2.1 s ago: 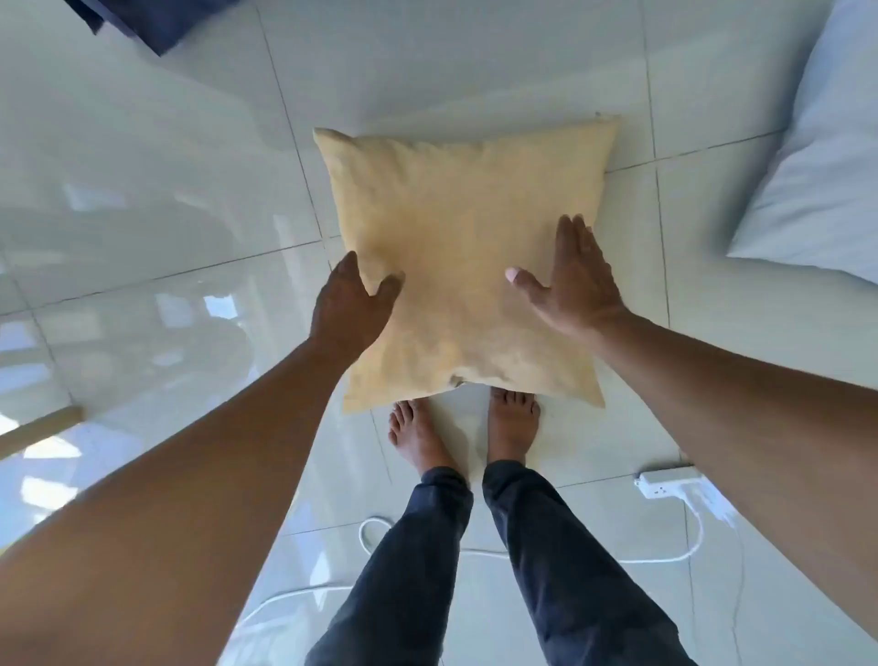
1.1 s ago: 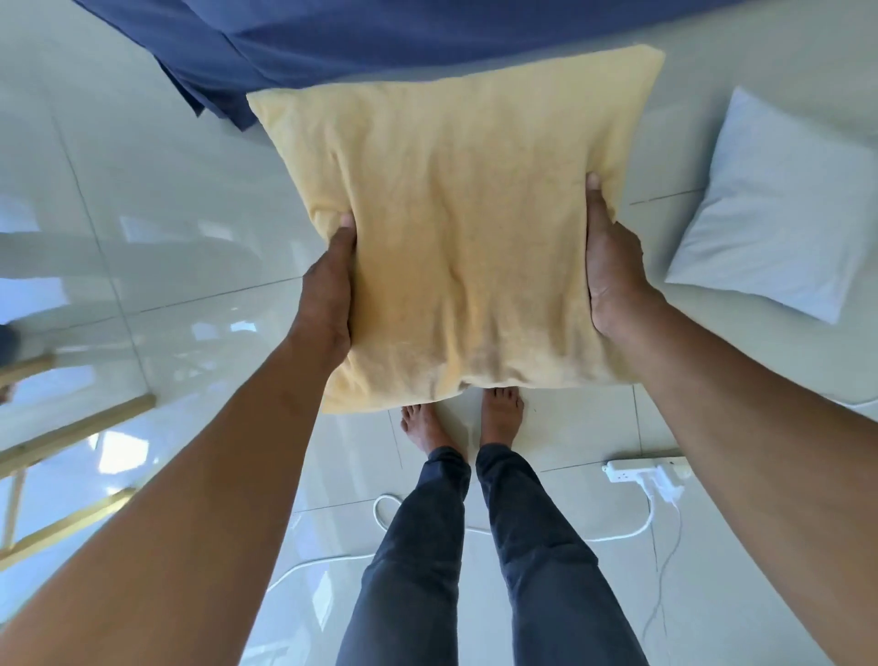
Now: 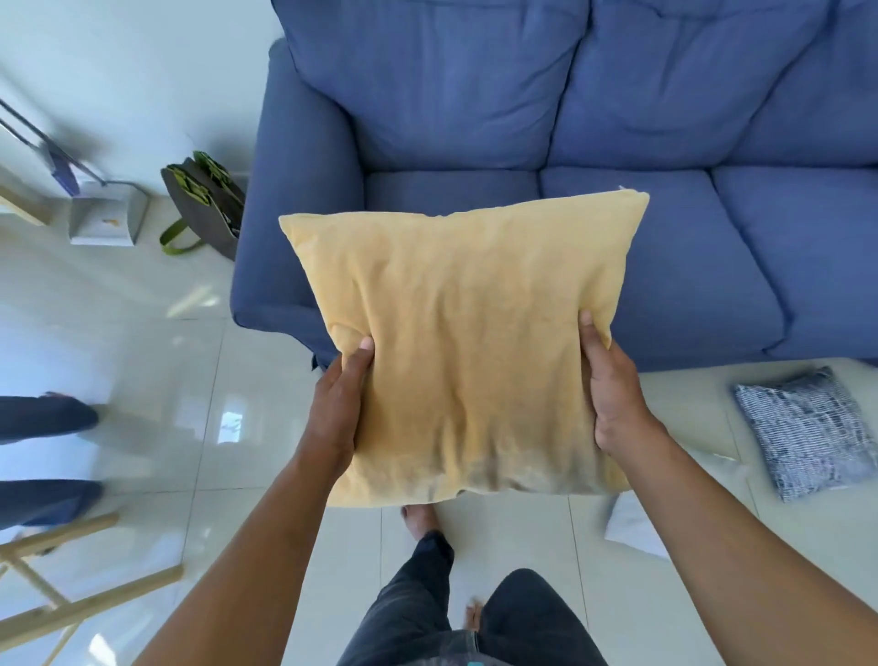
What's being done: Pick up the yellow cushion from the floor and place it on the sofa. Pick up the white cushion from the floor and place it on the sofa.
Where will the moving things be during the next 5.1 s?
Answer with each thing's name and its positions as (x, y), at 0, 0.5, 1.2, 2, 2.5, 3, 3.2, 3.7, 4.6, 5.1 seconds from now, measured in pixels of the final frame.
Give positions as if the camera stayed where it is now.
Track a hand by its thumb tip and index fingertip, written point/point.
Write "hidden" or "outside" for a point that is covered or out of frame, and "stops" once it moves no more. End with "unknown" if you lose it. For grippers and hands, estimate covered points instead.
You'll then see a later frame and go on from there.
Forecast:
yellow cushion: (469, 350) (467, 243) (467, 171) (452, 147) (453, 134) (447, 145) (440, 146) (426, 141) stops
left hand: (370, 333)/(384, 336) (377, 195)/(388, 213) (407, 100)/(404, 94) (395, 102)/(392, 93) outside (359, 9)/(352, 22) (352, 21)/(353, 39) (475, 61)/(468, 57) (692, 255)/(706, 221) (784, 388)/(797, 356)
right hand: (579, 304)/(560, 310) (558, 180)/(547, 193) (536, 116)/(536, 99) (509, 113)/(509, 102) (540, 1)/outside (540, 9)/(543, 17) (543, 19)/(544, 30) (565, 58)/(574, 79) (737, 305)/(795, 321) (838, 461)/outside

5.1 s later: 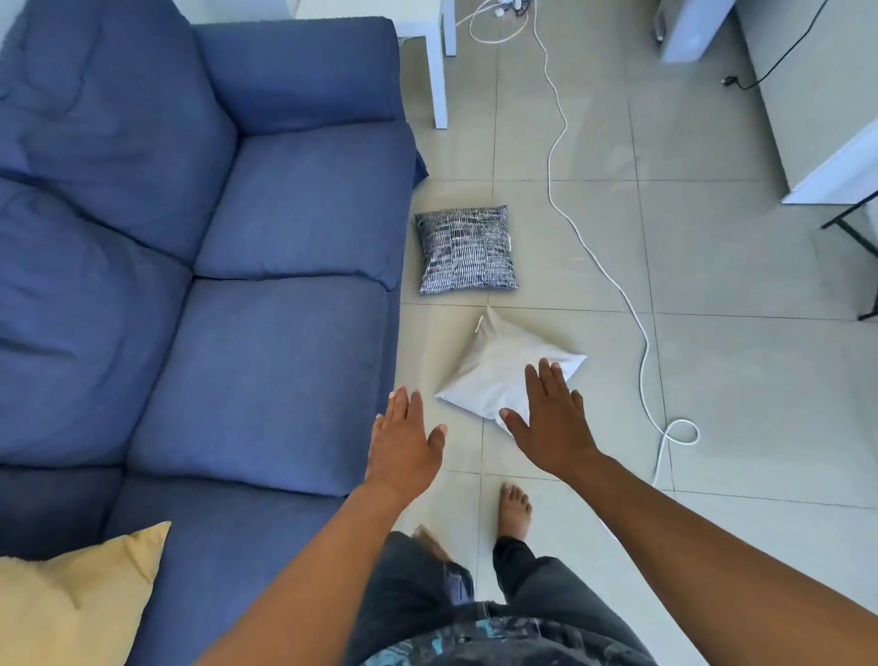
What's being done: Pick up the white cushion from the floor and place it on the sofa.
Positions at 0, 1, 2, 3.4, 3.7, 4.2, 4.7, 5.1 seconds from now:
white cushion: (505, 371) (505, 371) (514, 377) (350, 271) (292, 293) (207, 337) (173, 357) (171, 358)
left hand: (437, 423)/(409, 388) (476, 332)/(462, 320) (493, 351)/(490, 352) (262, 255)/(267, 257) (181, 286)/(188, 289) (103, 361)/(123, 363) (104, 384)/(99, 382) (28, 364)/(35, 381)
right hand: (507, 407)/(535, 367) (540, 351)/(565, 337) (543, 357)/(546, 372) (327, 179)/(355, 189) (227, 194)/(251, 199) (160, 245)/(153, 235) (151, 286)/(148, 275) (92, 274)/(108, 266)

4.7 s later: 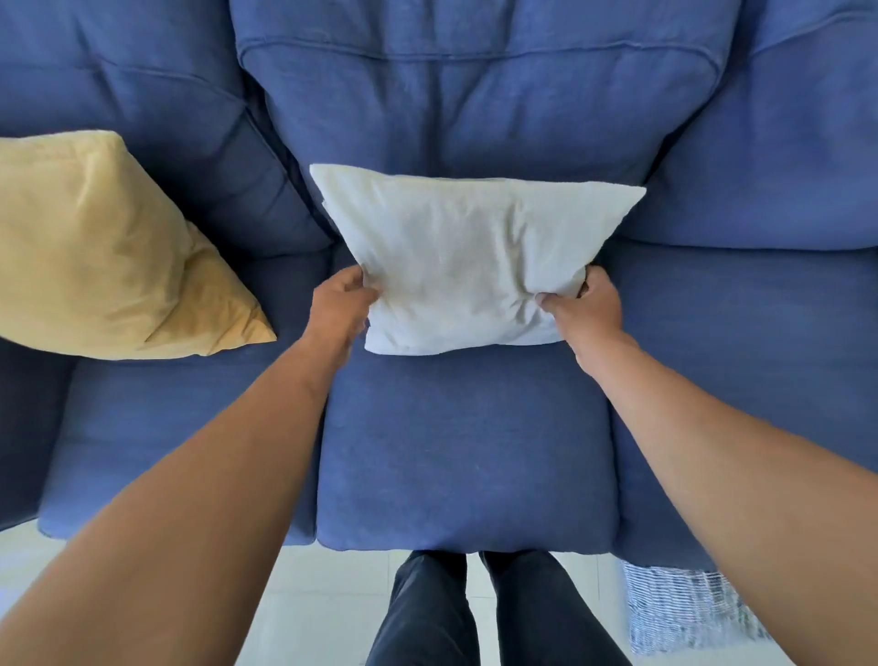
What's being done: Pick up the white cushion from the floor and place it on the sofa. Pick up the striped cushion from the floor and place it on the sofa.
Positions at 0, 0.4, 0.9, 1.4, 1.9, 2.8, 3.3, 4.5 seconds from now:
white cushion: (466, 261) (467, 254) (472, 251) (447, 240) stops
black and white striped cushion: (686, 604) (686, 604) (686, 604) (686, 604) (686, 604) (686, 604) (686, 604) outside
left hand: (377, 294)/(382, 278) (382, 194)/(369, 199) (360, 217)/(361, 224) (396, 290)/(387, 275) (688, 494)/(669, 428) outside (827, 644)/(803, 600) outside
right hand: (539, 296)/(559, 279) (543, 213)/(565, 211) (561, 221)/(580, 216) (592, 279)/(604, 282) (828, 553)/(862, 543) outside outside outside

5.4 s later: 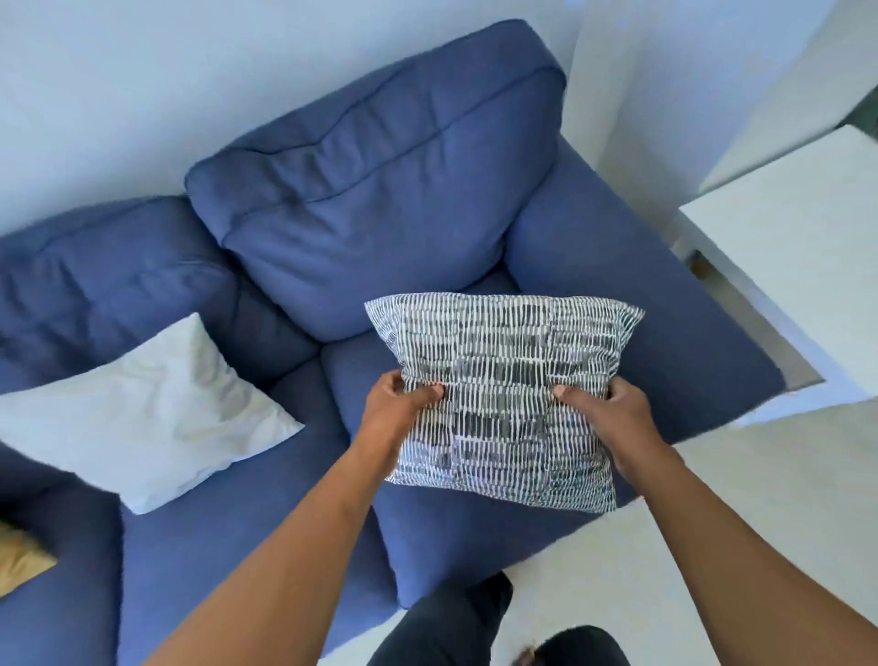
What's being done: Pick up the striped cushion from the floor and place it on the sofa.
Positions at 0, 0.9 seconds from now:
black and white striped cushion: (501, 398) (400, 278)
left hand: (439, 384)/(413, 372) (356, 322)/(347, 324)
right hand: (548, 384)/(567, 380) (454, 268)/(460, 264)

